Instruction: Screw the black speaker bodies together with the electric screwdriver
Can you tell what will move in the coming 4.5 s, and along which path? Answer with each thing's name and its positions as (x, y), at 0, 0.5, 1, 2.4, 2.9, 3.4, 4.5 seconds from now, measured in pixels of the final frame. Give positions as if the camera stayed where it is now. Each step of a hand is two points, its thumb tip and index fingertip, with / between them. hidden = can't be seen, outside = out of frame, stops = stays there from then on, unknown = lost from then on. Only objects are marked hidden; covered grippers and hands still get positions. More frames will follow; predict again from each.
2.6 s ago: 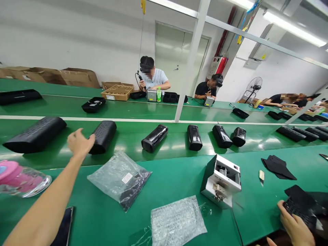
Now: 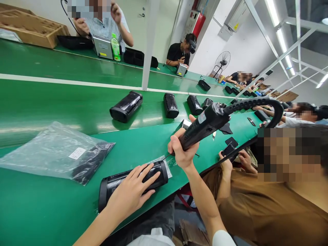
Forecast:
black electric screwdriver: (203, 126) (187, 145) (184, 146) (192, 131) (179, 140) (170, 146) (214, 137)
left hand: (153, 186)/(160, 173) (153, 187)/(160, 173) (150, 190)/(159, 181) (153, 192)/(160, 181) (154, 193)/(159, 182) stops
right hand: (173, 136)/(175, 143) (163, 147)/(168, 143) (158, 150)/(163, 151) (158, 141)/(178, 119) unknown

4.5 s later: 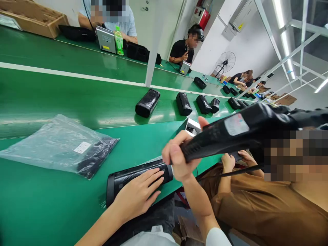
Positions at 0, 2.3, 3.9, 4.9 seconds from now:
black electric screwdriver: (231, 135) (194, 128) hidden (207, 118)
left hand: (159, 189)/(165, 180) (123, 183)/(120, 161) (116, 180)/(119, 167) (116, 180)/(121, 165)
right hand: (170, 144)/(178, 142) (134, 149)/(148, 149) unknown

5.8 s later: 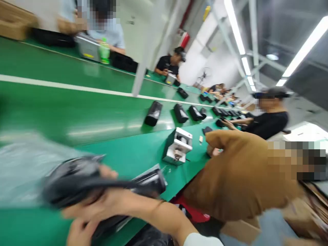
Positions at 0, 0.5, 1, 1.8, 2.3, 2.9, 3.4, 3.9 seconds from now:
black speaker body: hidden hidden (128, 195) (130, 191) (131, 190) (131, 191) (139, 191) (143, 189)
black electric screwdriver: hidden hidden (220, 136) (218, 153) (217, 167) (248, 185) hidden hidden

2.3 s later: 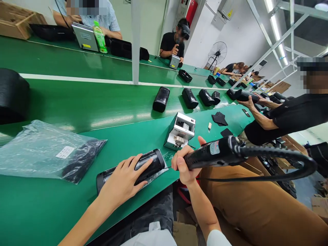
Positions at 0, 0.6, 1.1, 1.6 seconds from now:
black speaker body: (131, 174) (131, 174) (139, 174) (142, 173)
black electric screwdriver: (213, 153) (249, 175) hidden hidden
left hand: (143, 177)/(152, 160) (143, 178)/(152, 161) (146, 185)/(155, 163) (149, 185)/(155, 162)
right hand: (180, 157)/(189, 142) (191, 166)/(191, 169) unknown

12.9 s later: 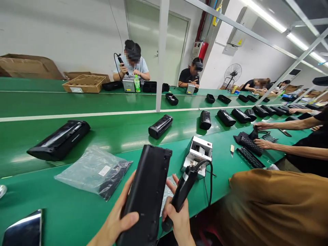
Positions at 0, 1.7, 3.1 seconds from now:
black electric screwdriver: (181, 193) (248, 231) (219, 148)
black speaker body: (146, 195) (152, 203) (151, 200)
left hand: (132, 208)/(134, 172) (156, 192)/(161, 178) (163, 213)/(172, 191)
right hand: (167, 205)/(171, 177) (223, 224)/(231, 206) (190, 153)/(200, 142)

